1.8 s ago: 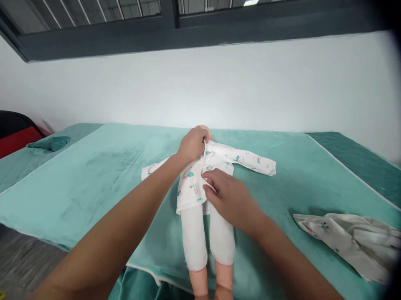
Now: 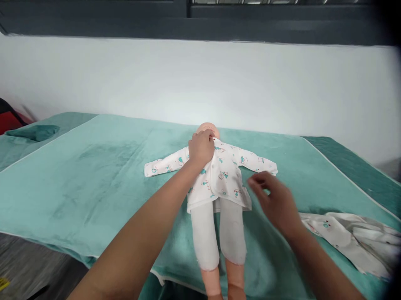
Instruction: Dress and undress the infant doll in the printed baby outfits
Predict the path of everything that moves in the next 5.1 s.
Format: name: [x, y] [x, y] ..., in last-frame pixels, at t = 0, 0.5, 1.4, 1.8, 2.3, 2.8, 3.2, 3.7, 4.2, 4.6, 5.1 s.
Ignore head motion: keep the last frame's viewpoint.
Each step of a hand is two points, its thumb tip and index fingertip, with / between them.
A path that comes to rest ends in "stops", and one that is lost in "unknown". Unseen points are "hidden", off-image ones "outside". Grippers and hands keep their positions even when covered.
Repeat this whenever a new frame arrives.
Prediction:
infant doll: [214, 183] [214, 183] [214, 183] [214, 183] [214, 183] [217, 170] stops
printed baby shirt: [216, 172] [215, 170] [214, 170] [215, 171] [214, 171] [218, 160] [217, 159] [218, 157] [218, 158] [219, 155] [239, 156]
left hand: [208, 139]/[215, 139] [209, 140]/[215, 140] [151, 168]/[157, 156] [140, 176]/[150, 160] [187, 160]/[187, 160] [196, 153]/[193, 149] [195, 164]/[195, 158] [203, 181]/[207, 176] [202, 185]/[204, 178] [189, 173]/[191, 174] [178, 173]/[177, 166]
right hand: [251, 180]/[251, 183] [275, 157]/[274, 157] [261, 162]/[258, 158] [266, 162]/[262, 162] [234, 159]/[228, 159] [235, 157]/[244, 159] [244, 158]/[247, 158] [233, 181]/[230, 178] [229, 187]/[234, 183] [248, 175]/[247, 177] [265, 181]/[271, 171]

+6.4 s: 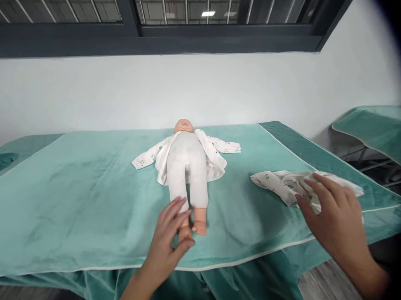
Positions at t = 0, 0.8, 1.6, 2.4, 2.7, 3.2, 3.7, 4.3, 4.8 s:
printed baby pants: [294, 185] [274, 195] outside [187, 270] [132, 290] hidden outside [167, 296] outside
left hand: [189, 233]/[191, 212] [198, 229]/[198, 206] unknown
right hand: [297, 195]/[301, 179] [273, 186]/[269, 182] unknown

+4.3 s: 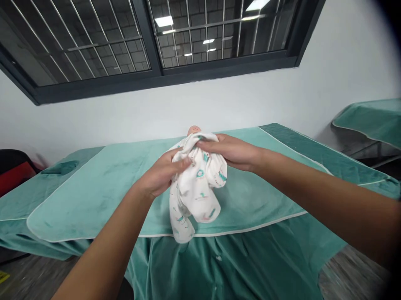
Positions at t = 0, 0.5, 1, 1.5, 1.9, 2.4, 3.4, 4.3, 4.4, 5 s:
printed baby pants: [197, 182] [201, 189] [204, 213] [205, 222] [206, 204] [208, 198] [204, 181] [195, 178] [194, 178] [194, 182]
left hand: [195, 160]/[202, 153] [199, 162]/[205, 154] [202, 185]/[201, 181] [207, 212]/[209, 203] [205, 184]/[205, 184] [215, 176]/[213, 179] [204, 158]/[206, 152] [195, 159]/[196, 158] [194, 155]/[195, 155] [197, 151]/[194, 155]
right hand: [197, 146]/[193, 154] [207, 177]/[199, 177] [206, 201]/[203, 198] [211, 216]/[207, 209] [218, 188]/[218, 191] [220, 179]/[217, 180] [218, 160]/[217, 157] [203, 156]/[206, 158] [200, 156]/[203, 160] [192, 167]/[197, 171]

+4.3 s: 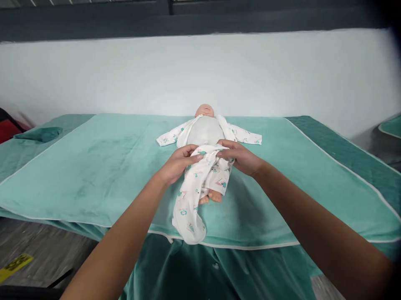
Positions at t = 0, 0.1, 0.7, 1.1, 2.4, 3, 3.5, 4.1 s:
printed baby pants: [199, 182] [198, 182] [197, 187] [201, 184] [215, 176] [207, 176] [210, 185] [208, 207]
left hand: [203, 154]/[204, 152] [203, 149]/[203, 147] [207, 142]/[202, 147] [211, 164]/[211, 160] [212, 167]/[212, 164] [209, 158]/[208, 152] [202, 174]/[201, 174] [196, 210]/[193, 201]
right hand: [217, 153]/[220, 155] [212, 153]/[215, 158] [197, 167]/[203, 172] [206, 153]/[202, 151] [210, 159]/[206, 153] [209, 161]/[201, 155] [208, 170]/[206, 168] [209, 183]/[207, 182]

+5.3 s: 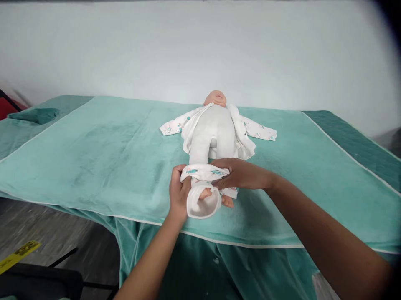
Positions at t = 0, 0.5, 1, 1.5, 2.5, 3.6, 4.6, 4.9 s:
printed baby shirt: [241, 132] [241, 132] [241, 132] [241, 132] [241, 132] [241, 132] [184, 128] [183, 127]
printed baby pants: [207, 186] [202, 170] [199, 169] [208, 174] [214, 172] [212, 164] stops
left hand: [190, 175]/[189, 172] [190, 148]/[193, 147] [189, 176]/[189, 182] [181, 157]/[182, 155] [203, 154]/[200, 157] [194, 127]/[196, 127] [175, 124]/[173, 126] [182, 134]/[178, 138]
right hand: [214, 186]/[211, 180] [211, 168]/[213, 168] [209, 166]/[213, 165] [214, 166]/[215, 166] [228, 140]/[230, 143] [232, 124]/[236, 135] stops

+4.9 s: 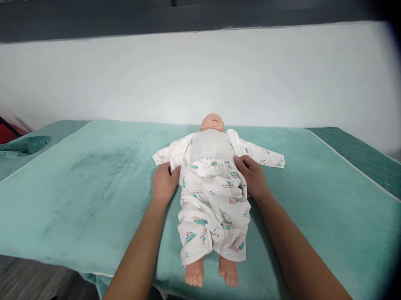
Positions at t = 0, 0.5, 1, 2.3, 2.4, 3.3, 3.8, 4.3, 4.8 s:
left hand: [178, 165]/[174, 170] [169, 167]/[161, 165] [168, 167]/[162, 163] [168, 163]/[161, 157] [165, 163]/[158, 159] [168, 165]/[163, 161] [167, 166]/[158, 160] [165, 167]/[166, 164] [189, 174]/[190, 169]
right hand: [236, 157]/[240, 168] [245, 156]/[246, 151] [249, 153]/[250, 157] [238, 165]/[238, 149] [242, 166]/[240, 150] [245, 160]/[242, 150] [246, 157]/[243, 152] [240, 160]/[238, 159] [230, 171]/[237, 171]

